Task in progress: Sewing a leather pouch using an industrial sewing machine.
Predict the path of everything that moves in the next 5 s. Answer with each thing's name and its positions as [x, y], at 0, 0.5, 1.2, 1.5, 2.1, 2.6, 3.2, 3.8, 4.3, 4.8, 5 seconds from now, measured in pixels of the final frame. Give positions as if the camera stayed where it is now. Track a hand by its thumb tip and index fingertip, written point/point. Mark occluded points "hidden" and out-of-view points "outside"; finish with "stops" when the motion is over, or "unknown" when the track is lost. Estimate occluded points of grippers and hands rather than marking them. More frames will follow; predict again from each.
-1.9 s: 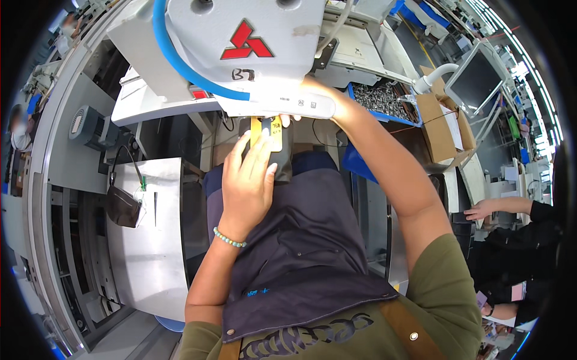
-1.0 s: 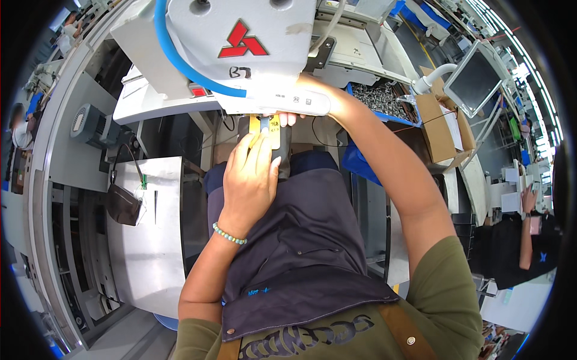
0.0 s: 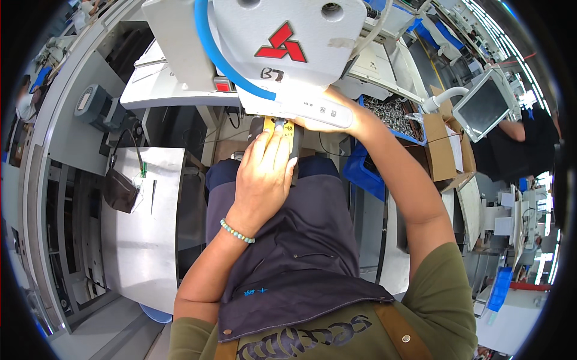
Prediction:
dark brown leather pouch: [294, 151] [293, 153] [295, 151] [292, 163] stops
right hand: [289, 113]/[284, 107] [296, 124]/[291, 108] [301, 129]/[295, 116] [292, 138]/[285, 122] [293, 130]/[288, 115] [288, 133]/[284, 119] [289, 132]/[287, 120] [286, 131]/[282, 120] [289, 127]/[284, 115] [287, 129]/[282, 118] [288, 131]/[282, 120]

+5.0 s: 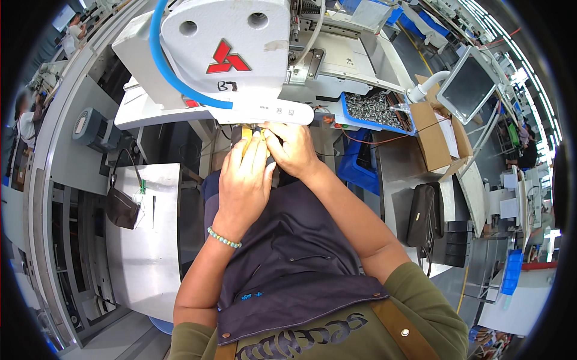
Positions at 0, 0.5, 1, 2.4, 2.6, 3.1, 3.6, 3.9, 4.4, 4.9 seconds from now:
dark brown leather pouch: [274, 164] [271, 165] [253, 153] [254, 152] [253, 161] [253, 160] [244, 164] [244, 161] [247, 152] [257, 153]
left hand: [268, 166]/[264, 141] [269, 175]/[263, 149] [235, 183]/[231, 167] [258, 156]/[270, 143] [262, 171]/[271, 155] [259, 172]/[268, 156] [284, 186]/[283, 163] [297, 181]/[291, 164] [300, 172]/[288, 158] [251, 169]/[248, 161]
right hand: [267, 135]/[261, 126] [269, 134]/[261, 124] [267, 119]/[264, 108] [312, 119]/[298, 100] [278, 133]/[263, 124] [277, 137]/[258, 125] [272, 136]/[277, 150] [277, 132]/[272, 135] [277, 118]/[271, 122] [295, 125]/[284, 121]

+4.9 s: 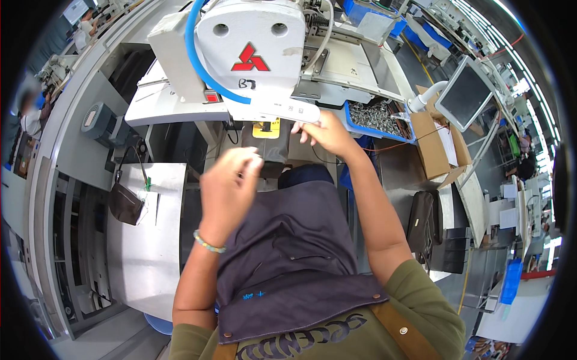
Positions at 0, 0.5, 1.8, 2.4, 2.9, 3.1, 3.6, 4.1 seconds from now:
dark brown leather pouch: [267, 149] [265, 164] [264, 217] [267, 217] [267, 221] [265, 220] [260, 224] [231, 205]
thread burner with orange cord: hidden hidden hidden [451, 125] [447, 125] [443, 124] [324, 161] [244, 175]
left hand: [260, 163]/[258, 156] [247, 126]/[244, 123] [247, 210]/[239, 195] [248, 193]/[251, 188] [250, 196]/[250, 193] [249, 196]/[249, 196] [253, 195]/[251, 194] [225, 174]/[223, 175]
right hand: [302, 127]/[292, 123] [282, 133]/[281, 134] [304, 117]/[299, 112] [453, 123]/[453, 119] [448, 130]/[446, 127] [443, 127]/[444, 126] [332, 158]/[321, 159] [246, 170]/[235, 165]

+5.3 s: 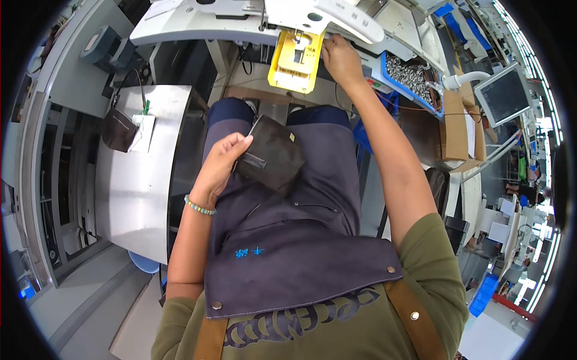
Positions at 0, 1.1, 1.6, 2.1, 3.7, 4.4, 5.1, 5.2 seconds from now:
dark brown leather pouch: [271, 157] [290, 153] [294, 158] [306, 159] [183, 344] [183, 297] hidden hidden
dark brown leather pouch: [436, 187] [436, 187] [436, 187] [436, 187] [436, 187] [436, 187] [424, 192] [426, 197]
thread burner with orange cord: [326, 38] [351, 48] stops
left hand: [252, 138]/[248, 151] [254, 116]/[266, 131] [261, 117]/[272, 133] [273, 128]/[282, 129] [188, 349]/[188, 350] [192, 318]/[197, 324] [142, 182]/[131, 183] [142, 203]/[145, 210]
right hand: [323, 50]/[325, 49] [293, 165]/[302, 143] [294, 165]/[305, 148] [304, 155]/[313, 139] [283, 116]/[276, 120] [297, 121]/[290, 124] [438, 214]/[441, 212] [432, 223]/[435, 220]

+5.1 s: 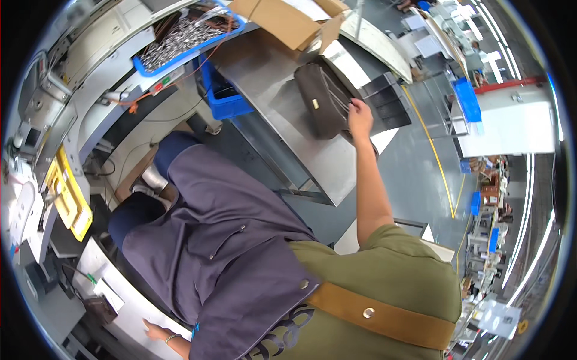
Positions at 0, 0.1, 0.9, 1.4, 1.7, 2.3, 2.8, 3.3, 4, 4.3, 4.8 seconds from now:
dark brown leather pouch: [322, 101] [328, 101] [342, 96] [336, 103] [337, 103] [328, 104] [327, 111] [181, 186] [175, 241] [173, 245] [181, 274]
dark brown leather pouch: [100, 309] [100, 309] [100, 309] [87, 289] [83, 272] [86, 268] stops
white paper sheet: [110, 293] [110, 293] [110, 293] [98, 264] [95, 243] stops
green thread snips: [92, 279] [92, 279] [92, 279] [86, 258] [78, 245] hidden hidden hidden hidden hidden hidden
metal tweezers: [115, 279] [115, 279] [115, 279] [105, 259] hidden hidden hidden hidden hidden hidden hidden
left hand: [141, 317]/[136, 325] [157, 327]/[162, 330] [186, 330]/[193, 342] [108, 263]/[101, 272] [108, 244]/[100, 255] [124, 265]/[123, 259] [123, 254]/[123, 244] [164, 251]/[157, 237] [195, 298]/[173, 304] [188, 304]/[162, 300] [205, 300]/[184, 296]
right hand: [355, 105]/[356, 100] [359, 115]/[360, 110] [359, 111]/[364, 111] [360, 114]/[363, 113] [358, 111]/[361, 109] [349, 111]/[355, 105] [334, 114]/[342, 114] [210, 209]/[209, 202] [185, 283]/[181, 280] [191, 275]/[186, 273] [188, 290]/[183, 286]

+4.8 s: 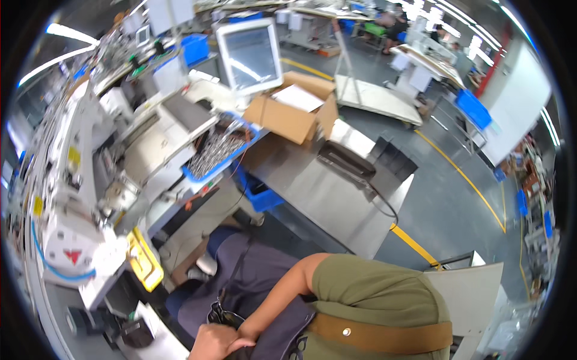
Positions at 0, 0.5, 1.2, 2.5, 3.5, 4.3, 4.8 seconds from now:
dark brown leather pouch: [230, 331] [184, 345] [224, 315] [221, 324] [227, 337] [224, 332] [223, 329]
short black leather strap: hidden hidden hidden hidden [202, 290] [194, 282] [194, 283]
left hand: [250, 342]/[232, 340] [142, 342]/[158, 353] [192, 304]/[204, 319] [205, 294]/[214, 306] [192, 300]/[202, 300] [185, 301]/[196, 302] [181, 299]/[193, 301]
right hand: [236, 347]/[232, 345] [221, 218]/[219, 220] [211, 143]/[206, 142] [213, 150]/[211, 150] [192, 281]/[194, 289] [195, 269]/[192, 273] [194, 276]/[189, 277]

